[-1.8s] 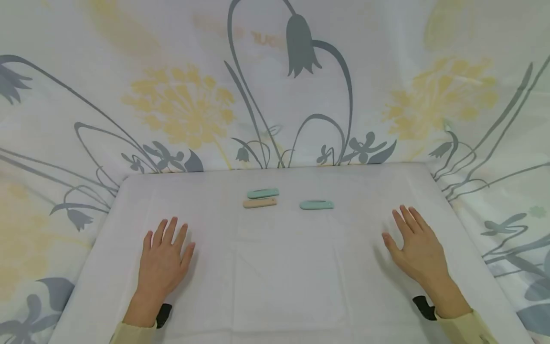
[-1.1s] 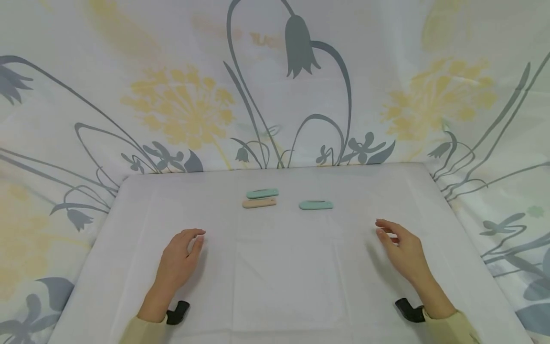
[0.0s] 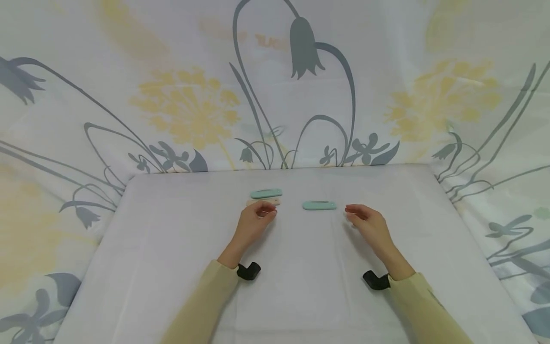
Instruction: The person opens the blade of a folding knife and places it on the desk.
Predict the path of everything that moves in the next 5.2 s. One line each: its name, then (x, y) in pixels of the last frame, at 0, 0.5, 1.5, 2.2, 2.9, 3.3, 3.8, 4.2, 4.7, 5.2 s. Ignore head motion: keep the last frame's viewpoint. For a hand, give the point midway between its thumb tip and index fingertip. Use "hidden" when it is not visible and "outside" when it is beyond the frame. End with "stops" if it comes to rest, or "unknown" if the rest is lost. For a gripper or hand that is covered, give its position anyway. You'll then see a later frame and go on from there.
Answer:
mint green folding knife: (320, 205) (320, 205) (318, 207) (317, 210) (314, 219) (312, 228) (307, 230) (303, 237) (301, 241) (302, 241)
left hand: (278, 210) (298, 204) (306, 206) (304, 207) (302, 214) (300, 224) (298, 228) (300, 235) (298, 238) (297, 240)
right hand: (348, 210) (340, 205) (337, 207) (335, 211) (331, 220) (327, 224) (321, 224) (305, 230) (303, 234) (305, 230)

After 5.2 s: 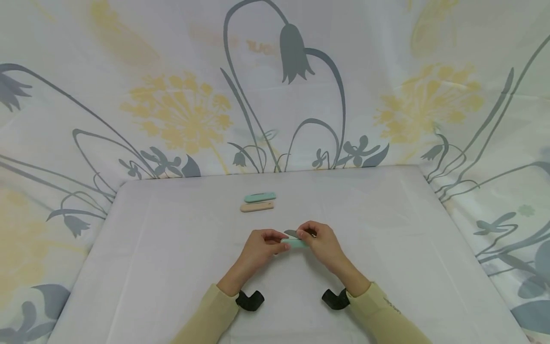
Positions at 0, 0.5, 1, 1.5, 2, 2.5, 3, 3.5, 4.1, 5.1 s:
mint green folding knife: (296, 244) (298, 245) (295, 246) (294, 249) (288, 245) (288, 240) (290, 238) (288, 236) (283, 237) (282, 238)
left hand: (291, 242) (290, 243) (284, 242) (284, 243) (277, 239) (274, 240) (275, 247) (273, 243) (265, 236) (261, 234)
right hand: (299, 232) (305, 224) (297, 219) (298, 224) (309, 218) (317, 217) (322, 216) (322, 217) (319, 231) (318, 233)

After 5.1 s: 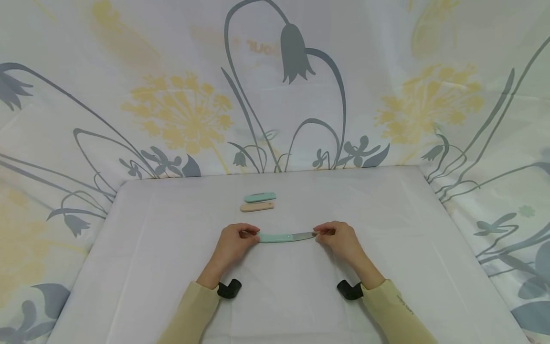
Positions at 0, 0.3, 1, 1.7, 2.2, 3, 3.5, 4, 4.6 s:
peach folding knife: (257, 206) (257, 206) (257, 206) (258, 206) (261, 211) (265, 213) (273, 217) (277, 224) (282, 238)
left hand: (262, 234) (258, 228) (242, 209) (245, 207) (247, 209) (253, 212) (261, 217) (267, 222) (278, 235)
right hand: (318, 233) (317, 226) (299, 210) (279, 205) (279, 207) (285, 210) (291, 213) (296, 220) (287, 232)

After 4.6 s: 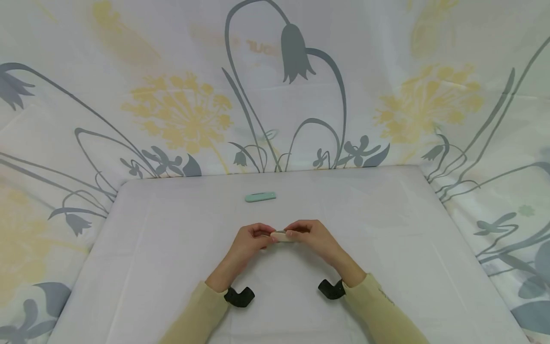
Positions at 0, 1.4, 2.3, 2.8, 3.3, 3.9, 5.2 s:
peach folding knife: (283, 237) (289, 254) (291, 259) (291, 259) (288, 257) (286, 251) (279, 231)
left hand: (278, 235) (280, 253) (280, 256) (280, 254) (275, 250) (274, 249) (261, 230)
right hand: (288, 231) (296, 238) (287, 238) (292, 233) (309, 228) (320, 226) (318, 224)

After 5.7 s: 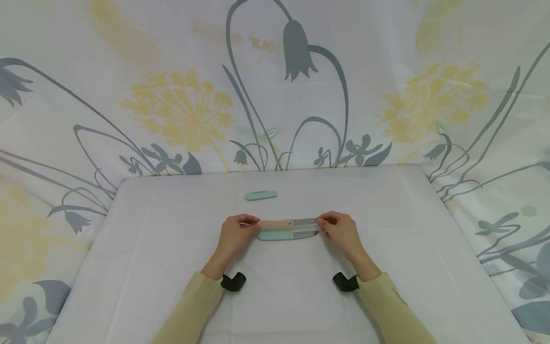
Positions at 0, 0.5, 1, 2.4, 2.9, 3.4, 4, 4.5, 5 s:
mint green folding knife: (261, 195) (261, 195) (261, 195) (261, 195) (262, 195) (263, 195) (267, 199) (275, 206) (283, 223)
left hand: (262, 224) (262, 225) (261, 225) (247, 197) (249, 198) (250, 196) (256, 198) (263, 206) (272, 223)
right hand: (320, 220) (319, 221) (316, 221) (291, 191) (280, 192) (280, 193) (283, 196) (292, 204) (301, 219)

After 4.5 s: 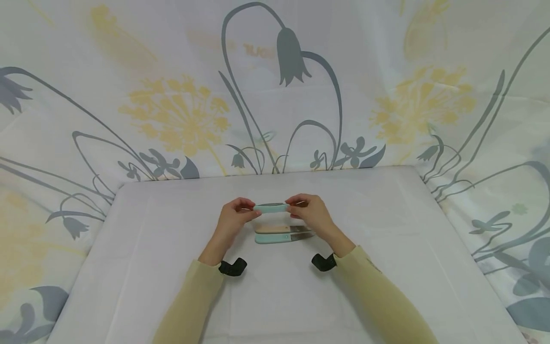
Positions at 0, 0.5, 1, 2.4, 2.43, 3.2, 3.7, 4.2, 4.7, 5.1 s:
mint green folding knife: (272, 208) (280, 225) (284, 248) (284, 259) stops
left hand: (260, 208) (269, 225) (272, 247) (280, 259) (279, 259) (278, 256) (279, 257) (280, 256) (276, 253) (275, 249)
right hand: (289, 206) (297, 221) (302, 245) (288, 251) (288, 251) (291, 239) (282, 242) (282, 244) (287, 237) (297, 230)

